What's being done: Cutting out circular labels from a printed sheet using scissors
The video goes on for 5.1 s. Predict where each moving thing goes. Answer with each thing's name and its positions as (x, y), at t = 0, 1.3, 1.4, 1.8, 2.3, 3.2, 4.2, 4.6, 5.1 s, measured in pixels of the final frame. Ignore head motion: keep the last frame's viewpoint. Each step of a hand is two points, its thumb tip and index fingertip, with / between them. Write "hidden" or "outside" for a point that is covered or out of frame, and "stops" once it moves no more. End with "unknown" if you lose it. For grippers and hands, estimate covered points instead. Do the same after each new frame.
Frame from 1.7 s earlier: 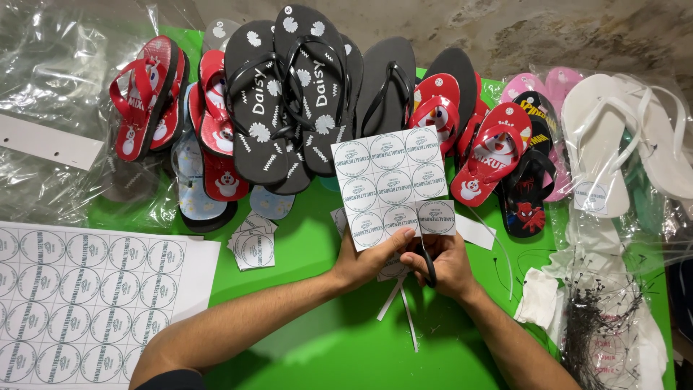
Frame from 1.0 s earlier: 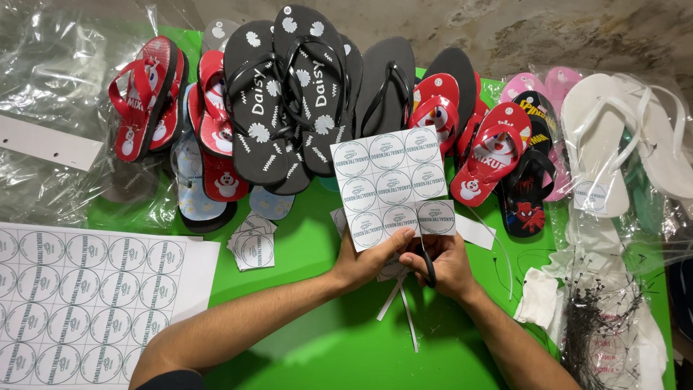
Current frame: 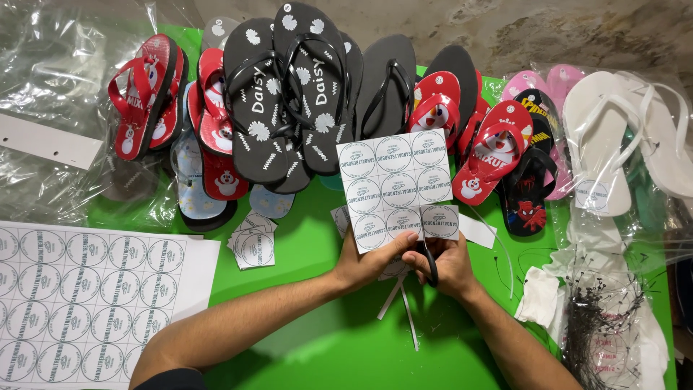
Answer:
small printed label sheet: (395, 187) (396, 189) (396, 189) (396, 188) (397, 189) (364, 178) (386, 175) (392, 172) (380, 172)
single square label with round logo: (440, 222) (440, 222) (440, 222) (439, 223) (442, 224) (399, 244) stops
left hand: (422, 230)/(410, 214) (420, 231)/(410, 214) (419, 231)/(410, 215) (420, 229)/(411, 217) (421, 225)/(413, 219) (393, 224)/(389, 228) (396, 222)/(393, 225) (384, 213)/(388, 219) (391, 209)/(392, 225)
right hand: (402, 255)/(410, 250) (404, 255)/(415, 243) (404, 255)/(415, 242) (405, 255)/(418, 239) (403, 255)/(411, 247) (403, 272)/(412, 202) (411, 266)/(420, 211) (415, 266)/(417, 216) (402, 264)/(400, 220)

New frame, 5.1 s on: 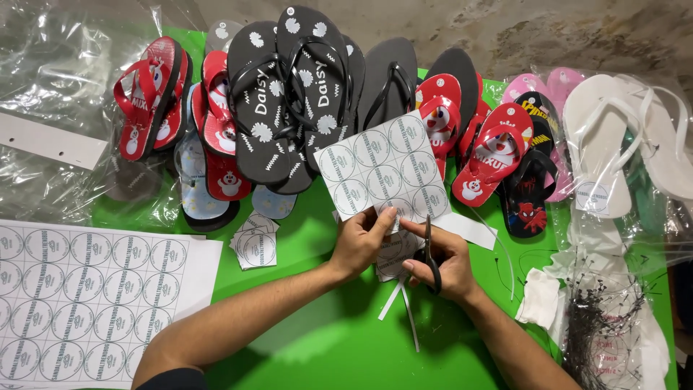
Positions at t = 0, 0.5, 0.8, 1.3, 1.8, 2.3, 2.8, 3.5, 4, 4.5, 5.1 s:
left hand: (393, 209)/(394, 226) (389, 210)/(389, 221) (394, 218)/(394, 227) (400, 225)/(398, 232) (401, 226)/(400, 232) (401, 226)/(399, 232) (401, 224)/(399, 231) (401, 221)/(398, 229) (398, 219)/(397, 227) (382, 205)/(389, 218) (393, 204)/(394, 212)
right hand: (403, 264)/(402, 221) (402, 272)/(398, 246) (404, 269)/(403, 226) (406, 266)/(408, 229) (405, 266)/(405, 231) (406, 264)/(405, 226) (405, 263)/(405, 230) (405, 261)/(406, 221) stops

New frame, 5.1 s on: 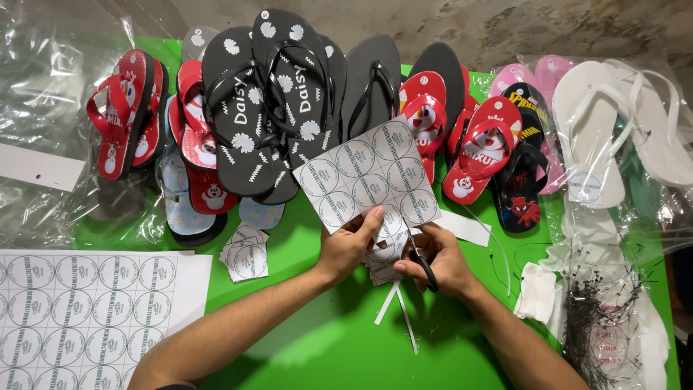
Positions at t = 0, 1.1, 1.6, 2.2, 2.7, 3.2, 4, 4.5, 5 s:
small printed label sheet: (368, 177) (375, 181) (374, 182) (373, 181) (373, 180) (377, 183) (382, 189) stops
left hand: (382, 209)/(384, 217) (391, 217)/(392, 227) (390, 219)/(393, 235) (388, 219)/(391, 232) (387, 219)/(390, 231) (391, 221)/(393, 234) (394, 224)/(396, 234) stops
right hand: (398, 267)/(398, 225) (399, 266)/(398, 228) (400, 265)/(400, 225) (398, 265)/(400, 218) (395, 263)/(398, 226) (395, 267)/(397, 238) (396, 266)/(406, 262) (389, 264)/(404, 269) (389, 265)/(404, 268)

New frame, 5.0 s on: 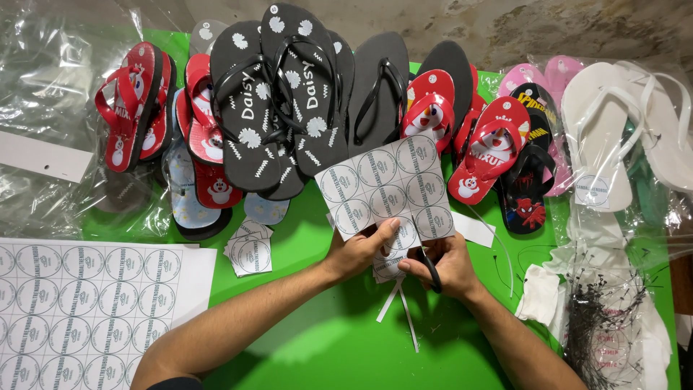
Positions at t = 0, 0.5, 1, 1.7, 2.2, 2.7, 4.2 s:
small printed label sheet: (384, 187) (387, 189) (388, 189) (386, 190) (388, 188) (368, 181) (432, 202)
black-handled scissors: (427, 260) (427, 262) (428, 261) (426, 260) (425, 260) (420, 270) (490, 234)
left hand: (399, 223)/(397, 228) (401, 224)/(398, 237) (399, 224)/(398, 237) (398, 224)/(400, 232) (401, 219)/(400, 221) (382, 216)/(385, 225) (401, 243)/(408, 227)
right hand: (393, 263)/(408, 266) (394, 265)/(409, 269) (395, 264)/(411, 267) (394, 257)/(408, 250) (395, 266)/(408, 261) (394, 279)/(401, 262) (465, 221)/(473, 224)

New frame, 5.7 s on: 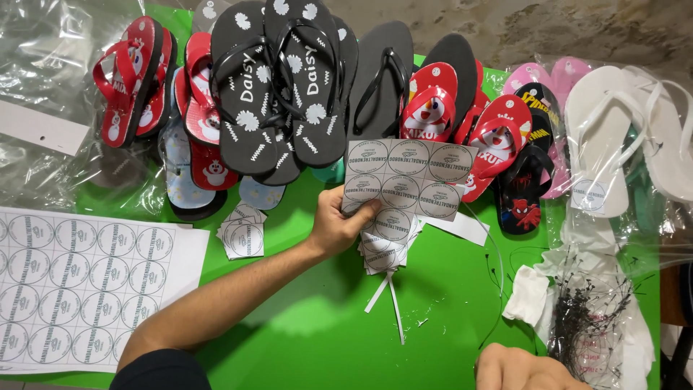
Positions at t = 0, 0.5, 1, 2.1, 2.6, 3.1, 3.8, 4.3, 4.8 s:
small printed label sheet: (403, 186) (401, 184) (398, 187) (410, 189) (412, 201) (411, 200) (406, 200) stops
left hand: (377, 203)/(381, 195) (375, 202)/(380, 195) (373, 204)/(378, 199) (393, 209)/(389, 207) (394, 224)/(391, 222) (399, 224)/(395, 219) stops

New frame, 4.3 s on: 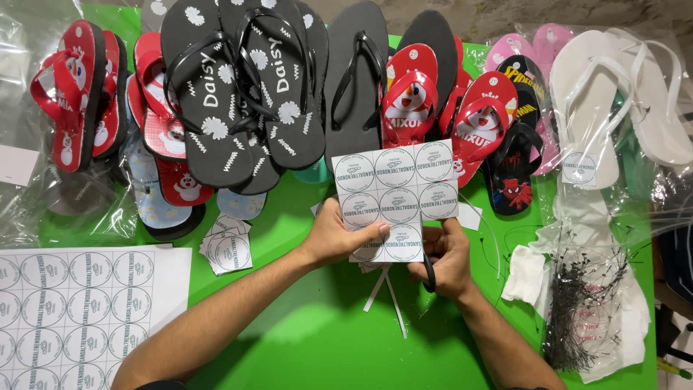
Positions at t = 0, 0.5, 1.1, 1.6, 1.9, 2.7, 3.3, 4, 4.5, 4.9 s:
right hand: (399, 261)/(417, 221) (397, 257)/(415, 212) (404, 261)/(418, 213) (402, 258)/(417, 213) (403, 261)/(417, 215) (404, 256)/(417, 209) (401, 257)/(418, 207) (399, 256)/(415, 211) (398, 256)/(418, 222) (397, 255)/(421, 227)

